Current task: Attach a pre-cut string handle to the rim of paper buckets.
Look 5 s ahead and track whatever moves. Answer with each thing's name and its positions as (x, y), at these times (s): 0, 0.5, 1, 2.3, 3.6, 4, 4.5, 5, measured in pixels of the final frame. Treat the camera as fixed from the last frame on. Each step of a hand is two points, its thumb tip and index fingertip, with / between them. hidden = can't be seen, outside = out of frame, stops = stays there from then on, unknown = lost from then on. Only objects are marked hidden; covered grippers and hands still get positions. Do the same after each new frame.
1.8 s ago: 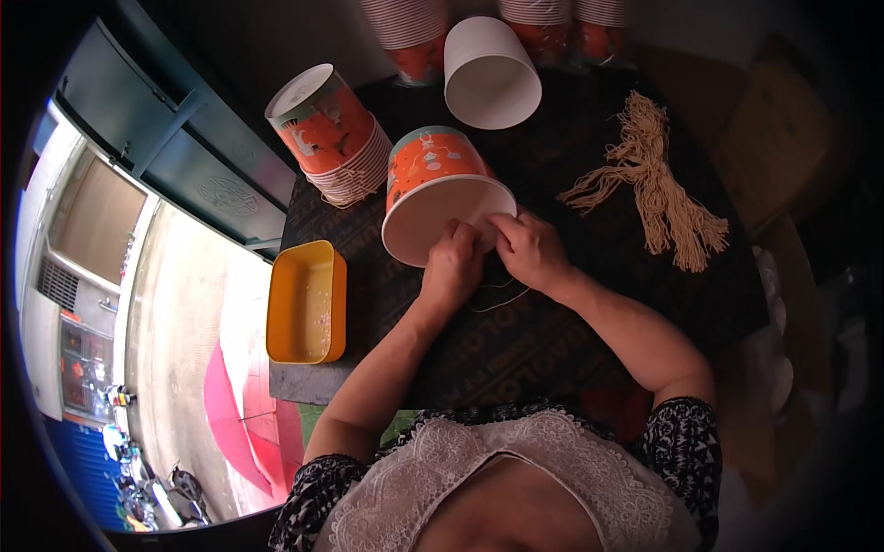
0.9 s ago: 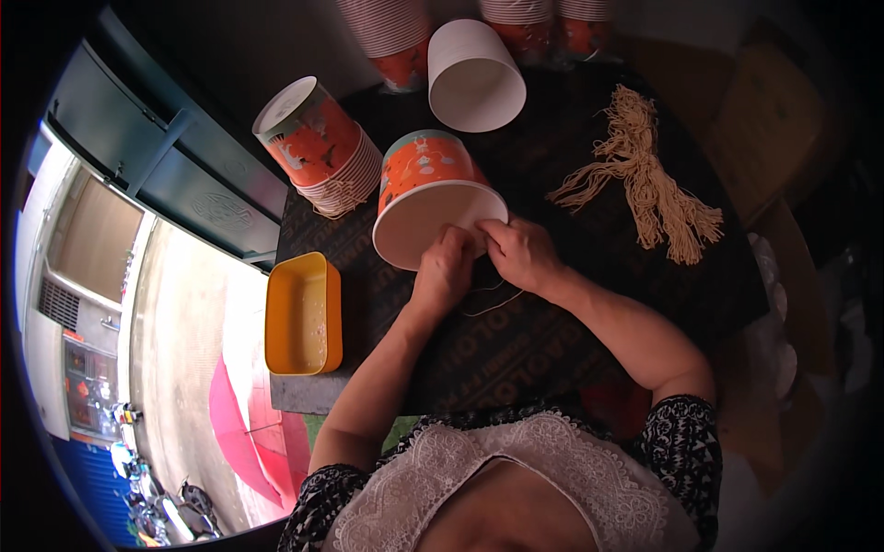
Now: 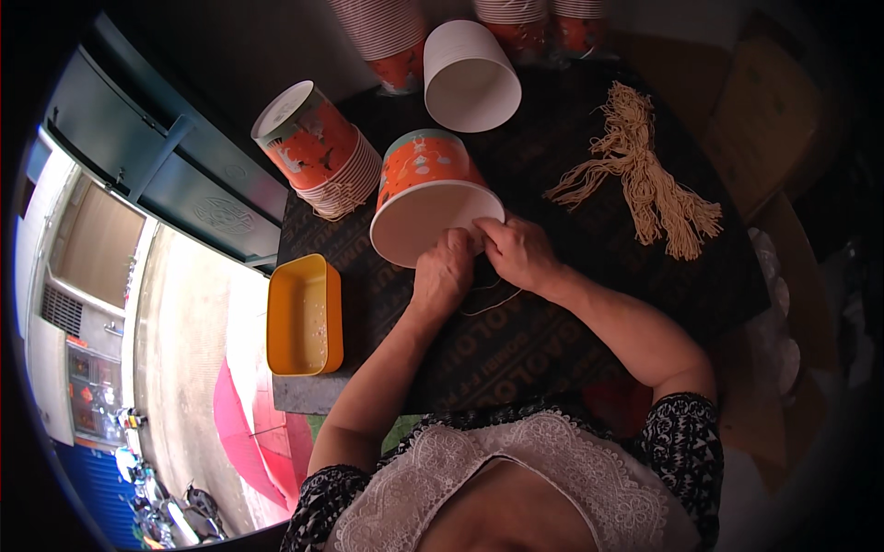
orange patterned paper bucket: (432, 196) (435, 195) (434, 196) (434, 198) (445, 168) (406, 112) (369, 89) (384, 76)
beige handle string: (495, 306) (497, 304) (498, 304) (499, 308) (460, 295) (499, 256) (487, 225) (490, 229)
left hand: (466, 245)/(463, 241) (468, 251)/(470, 236) (469, 250)/(470, 237) (461, 253)/(456, 244) (386, 224)/(368, 219) (344, 159)/(312, 114) (333, 153)/(279, 120) (362, 157)/(277, 114)
right hand: (488, 239)/(480, 225) (490, 236)/(478, 225) (488, 237)/(478, 229) (489, 239)/(495, 228) (505, 198)/(499, 191) (502, 120)/(486, 114) (482, 115)/(477, 95) (492, 112)/(491, 101)

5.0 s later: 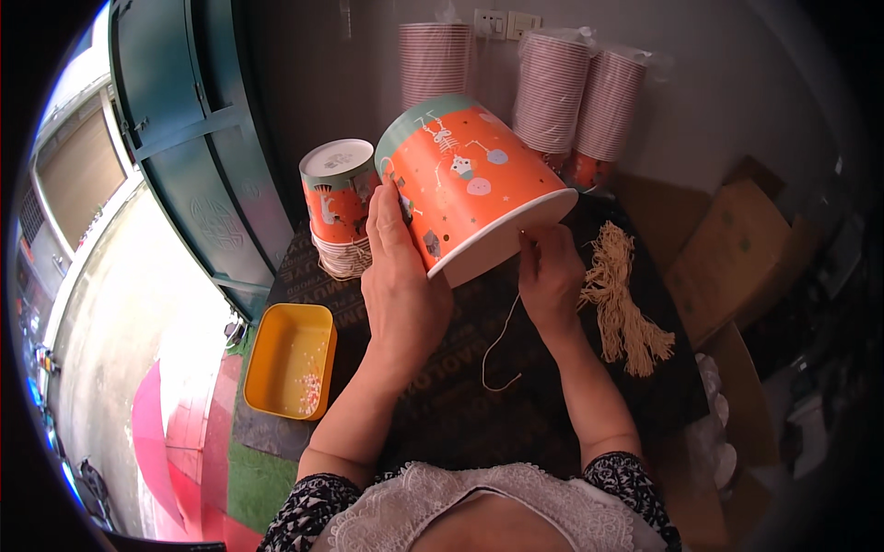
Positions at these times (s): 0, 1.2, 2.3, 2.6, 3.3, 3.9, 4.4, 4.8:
orange patterned paper bucket: (467, 185) (451, 205) (489, 258) (497, 236) (367, 164) (382, 176) (408, 207) (436, 203)
beige handle string: (501, 331) (521, 325) (553, 355) (553, 336) (460, 273) (463, 276) (482, 277) (501, 290)
left hand: (429, 247)/(383, 180) (388, 232)/(399, 201) (460, 276)/(428, 269) (460, 269)/(449, 279) (407, 219)/(430, 206) (411, 230)/(425, 226) (425, 262)/(447, 260) (443, 266)/(464, 265)
right hand: (528, 239)/(532, 231) (535, 236)/(527, 241) (534, 239)/(542, 239) (551, 232)/(559, 220) (487, 273)/(490, 280) (537, 238)/(524, 245) (520, 245)/(516, 248) (529, 256)/(522, 238)

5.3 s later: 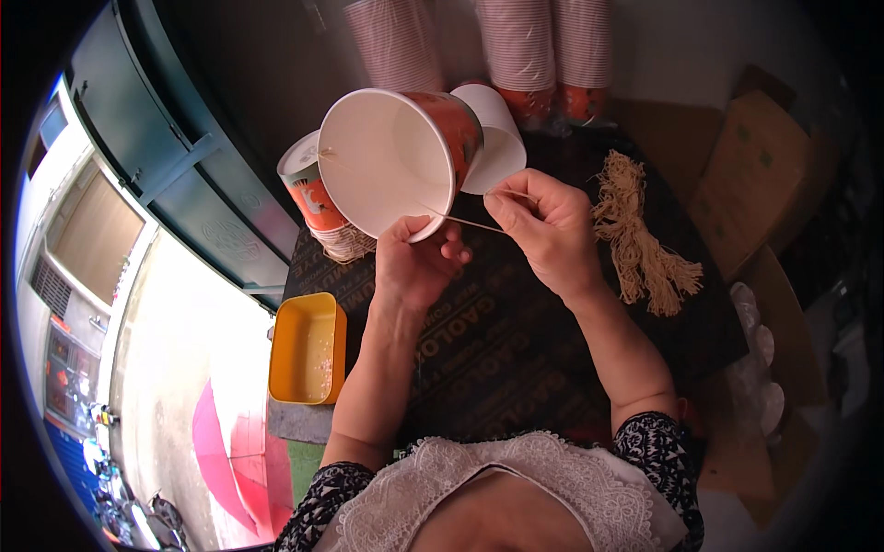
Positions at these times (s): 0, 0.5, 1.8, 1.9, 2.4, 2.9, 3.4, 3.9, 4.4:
orange patterned paper bucket: (398, 160) (397, 165) (346, 163) (354, 163) (394, 160) (407, 164) (413, 164) stops
beige handle string: (470, 224) (466, 223) (438, 217) (444, 224) (436, 259) (442, 265) stops
left hand: (421, 218)/(443, 211) (419, 220)/(440, 212) (374, 213)/(388, 211) (382, 214)/(395, 211) (415, 219)/(431, 226) (427, 224)/(442, 235) (431, 226)/(455, 223) stops
right hand: (490, 197)/(490, 202) (492, 197)/(493, 205) (530, 176)/(517, 182) (524, 181)/(511, 182) (488, 204)/(487, 195) (493, 214)/(495, 214) (485, 220)/(489, 221) stops

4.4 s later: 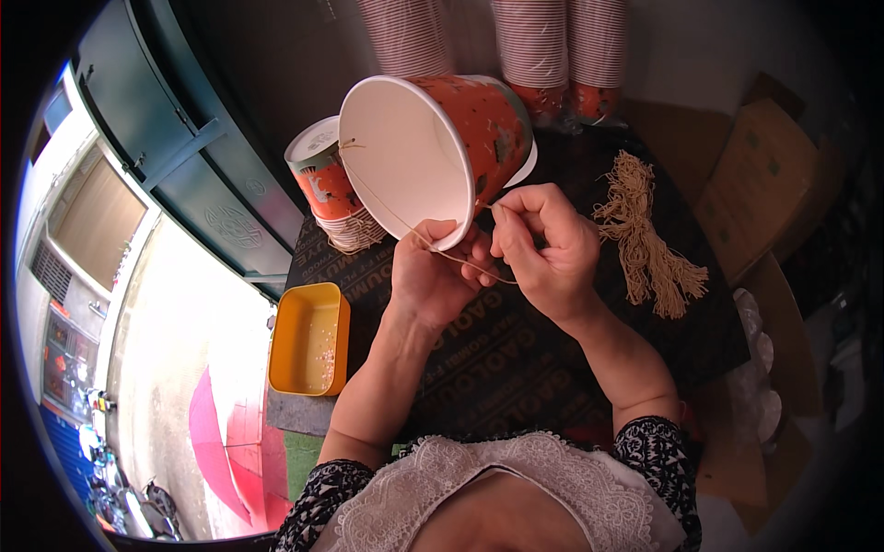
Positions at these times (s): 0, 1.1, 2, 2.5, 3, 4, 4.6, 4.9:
orange patterned paper bucket: (431, 155) (401, 163) (429, 192) (425, 251) (421, 269) stops
beige handle string: (456, 259) (431, 243) (459, 269) (462, 324) stops
left hand: (445, 219)/(471, 217) (440, 217)/(466, 210) (462, 226)/(500, 263) (445, 287)/(496, 339) (474, 324)/(486, 320) (469, 304)/(465, 293) (467, 301)/(462, 286) (470, 296)/(468, 292)
right hand: (501, 214)/(503, 214) (504, 194)/(493, 202) (498, 199)/(501, 208) (487, 255)/(489, 263) (484, 289)/(483, 295) (476, 298)/(479, 302) stops

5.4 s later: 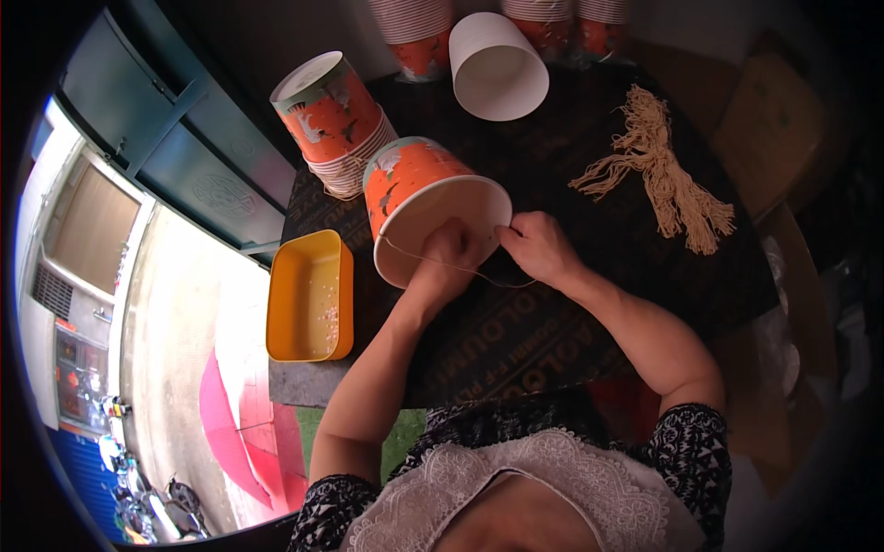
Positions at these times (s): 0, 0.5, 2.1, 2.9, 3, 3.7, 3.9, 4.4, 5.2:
beige handle string: (478, 273) (474, 268) (457, 307) (461, 291) (462, 291) (465, 270) (466, 270) (472, 279) (479, 269)
left hand: (476, 236)/(472, 237) (487, 244)/(482, 248) (495, 247)/(490, 243) (492, 248)/(491, 245) (492, 248)/(490, 246) (483, 242)/(478, 240) (484, 244)/(480, 245) (489, 250)/(489, 243) (485, 242)/(478, 233)
right hand: (498, 227)/(508, 240) (499, 234)/(507, 243) (476, 321)/(474, 314) (503, 244)/(497, 232) (503, 243)/(498, 233) (501, 251)/(499, 247) (499, 253)/(496, 248) (502, 234)/(493, 226) (505, 233)/(491, 216)

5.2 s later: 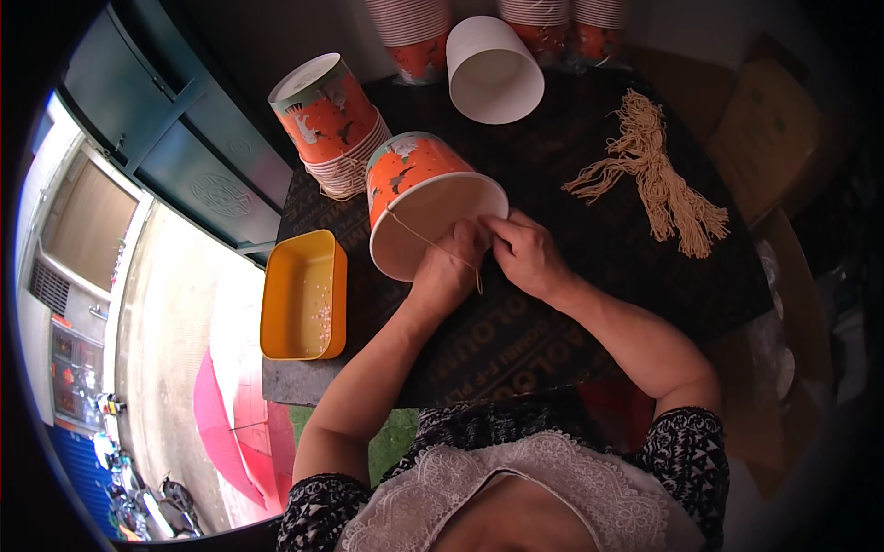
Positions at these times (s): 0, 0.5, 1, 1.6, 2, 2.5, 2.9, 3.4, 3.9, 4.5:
beige handle string: (472, 270) (474, 272) (465, 271) (461, 258) (476, 252) (459, 239) (450, 234) (435, 232) (436, 231) (460, 253)
left hand: (478, 244)/(471, 235) (482, 242)/(480, 234) (478, 247)/(475, 239) (461, 238)/(460, 238) (485, 253)/(489, 253) (480, 245)/(482, 239) (486, 252)/(488, 242) (481, 250)/(481, 242) (481, 251)/(482, 242) (473, 243)/(473, 236)
right hand: (498, 235)/(484, 218) (504, 236)/(486, 222) (499, 241)/(499, 236) (506, 251)/(493, 238) (507, 249)/(495, 237) (502, 251)/(501, 248) (499, 247)/(500, 246) (517, 221)/(525, 233) (499, 231)/(507, 232) (503, 254)/(514, 264)

